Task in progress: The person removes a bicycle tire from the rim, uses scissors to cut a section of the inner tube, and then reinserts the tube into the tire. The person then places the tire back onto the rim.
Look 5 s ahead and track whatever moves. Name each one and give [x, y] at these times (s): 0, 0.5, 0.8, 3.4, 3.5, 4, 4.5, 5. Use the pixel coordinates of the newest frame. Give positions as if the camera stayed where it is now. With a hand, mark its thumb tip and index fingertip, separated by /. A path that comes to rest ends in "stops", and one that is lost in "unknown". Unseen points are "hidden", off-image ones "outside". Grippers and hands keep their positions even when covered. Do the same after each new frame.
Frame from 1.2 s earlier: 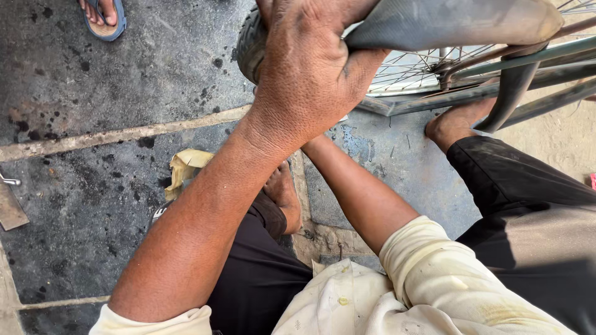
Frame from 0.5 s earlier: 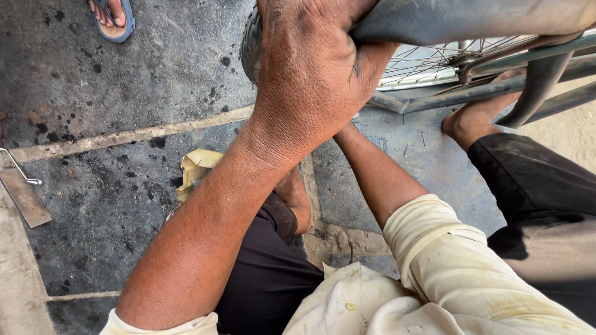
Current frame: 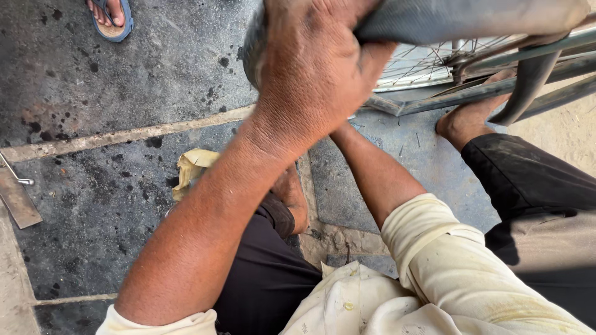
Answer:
dark gray rubber inner tube: [452, 19] [452, 20] [454, 30] [381, 96] [373, 94] [487, 80] [453, 56] [440, 49]
spoked bicycle wheel with black tire: [414, 63] [417, 67] [426, 72] [398, 71] [399, 70] [526, 29] [435, 90] [404, 85]
left hand: [391, 44]/outside [376, 37]/outside [374, 42]/outside [349, 43]/[338, 42] [360, 48]/[350, 38] [382, 86]/[441, 26] [398, 59]/[412, 24] [387, 61]/[396, 27]
right hand: [296, 94]/[301, 77] [332, 127]/[331, 107] [338, 97]/[332, 116] [341, 106]/[345, 98] [337, 109]/[338, 97] [283, 110]/[290, 91] [265, 126]/[269, 101] [328, 120]/[320, 102]

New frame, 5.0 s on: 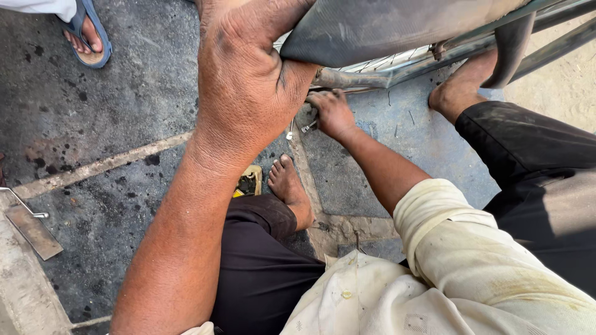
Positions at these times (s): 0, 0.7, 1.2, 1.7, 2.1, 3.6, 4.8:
dark gray rubber inner tube: [382, 28] [409, 39] [356, 20] [376, 10] [384, 8] [317, 22] [351, 27]
spoked bicycle wheel with black tire: [377, 65] [394, 77] [374, 56] [370, 53] [375, 46] [375, 46] [366, 51]
left hand: [334, 48]/[331, 13] [320, 71]/[336, 11] [296, 25]/outside [296, 31]/outside [298, 34]/[285, 1] [245, 80]/[222, 75] [264, 140]/[271, 112]
right hand: [314, 111]/[303, 95] [259, 122]/[256, 108] [317, 131]/[312, 105] [335, 94]/[324, 105] [343, 90]/[341, 114] outside [304, 105]/[314, 84]

